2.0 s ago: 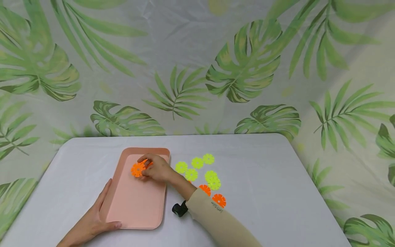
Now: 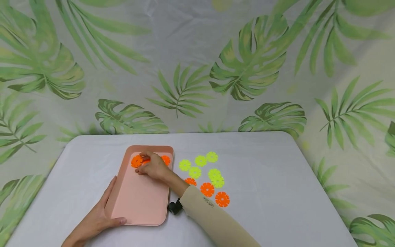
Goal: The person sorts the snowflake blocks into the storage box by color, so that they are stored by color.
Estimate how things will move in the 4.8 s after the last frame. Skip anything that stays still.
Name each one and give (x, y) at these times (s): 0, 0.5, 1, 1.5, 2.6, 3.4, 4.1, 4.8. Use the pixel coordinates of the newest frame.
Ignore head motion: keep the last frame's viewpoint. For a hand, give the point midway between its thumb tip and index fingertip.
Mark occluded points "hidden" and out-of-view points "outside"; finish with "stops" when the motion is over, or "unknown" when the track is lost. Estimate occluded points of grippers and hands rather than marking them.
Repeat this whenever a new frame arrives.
right hand: (142, 162) (145, 160) (157, 150) (175, 147) (191, 167) (192, 179) (192, 181) (191, 185)

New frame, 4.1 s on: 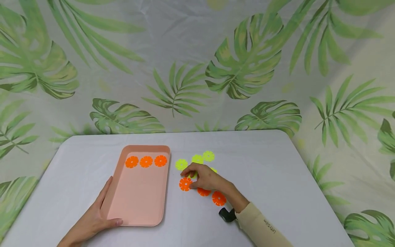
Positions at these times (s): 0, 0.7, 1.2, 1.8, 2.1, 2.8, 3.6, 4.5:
orange snowflake block: (186, 184) (185, 185) (185, 181) (183, 180) (179, 176) (169, 167) (162, 167) (157, 172)
right hand: (188, 181) (188, 184) (188, 179) (185, 178) (182, 173) (173, 165) (165, 163) (160, 169)

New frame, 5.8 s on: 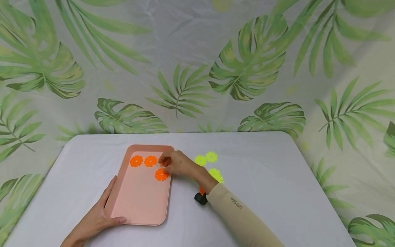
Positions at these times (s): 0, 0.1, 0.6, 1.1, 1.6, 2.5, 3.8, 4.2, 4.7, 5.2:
orange snowflake block: (204, 189) (204, 189) (204, 189) (204, 189) (204, 189) (204, 189) (207, 190) (206, 186) (203, 181) (194, 174)
right hand: (165, 167) (165, 165) (173, 161) (185, 164) (193, 168) (205, 176) (208, 190) (208, 187) (204, 180) (198, 172)

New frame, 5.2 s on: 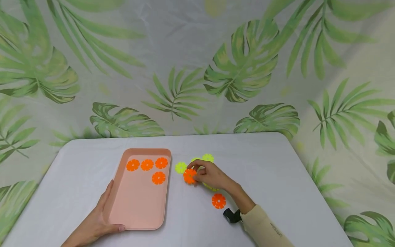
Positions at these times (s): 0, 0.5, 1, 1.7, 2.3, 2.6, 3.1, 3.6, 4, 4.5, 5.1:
orange snowflake block: (191, 176) (184, 170) (178, 169) (170, 169) (162, 169) (155, 170) (149, 171) (143, 176) (143, 177) stops
right hand: (194, 174) (188, 168) (182, 166) (174, 166) (167, 167) (160, 168) (154, 169) (149, 173) stops

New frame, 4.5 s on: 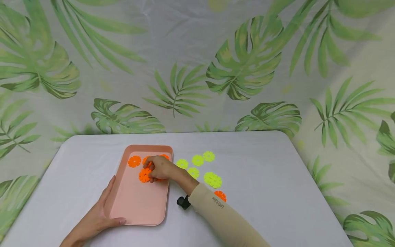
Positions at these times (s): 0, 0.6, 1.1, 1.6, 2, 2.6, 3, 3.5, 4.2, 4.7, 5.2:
right hand: (150, 172) (151, 170) (161, 159) (177, 158) (186, 160) (199, 164) (204, 169) (208, 176) (218, 182) (220, 190) (220, 197)

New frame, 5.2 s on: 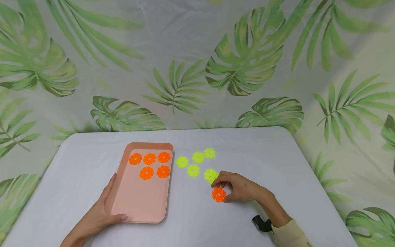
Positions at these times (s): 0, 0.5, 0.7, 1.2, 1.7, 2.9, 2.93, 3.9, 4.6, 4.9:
orange snowflake block: (219, 194) (219, 193) (220, 192) (218, 186) (211, 180) (198, 168) (198, 168) (180, 164) (168, 165) (162, 167)
right hand: (220, 194) (221, 193) (222, 192) (219, 187) (213, 181) (201, 169) (200, 169) (183, 165) (171, 167) (165, 168)

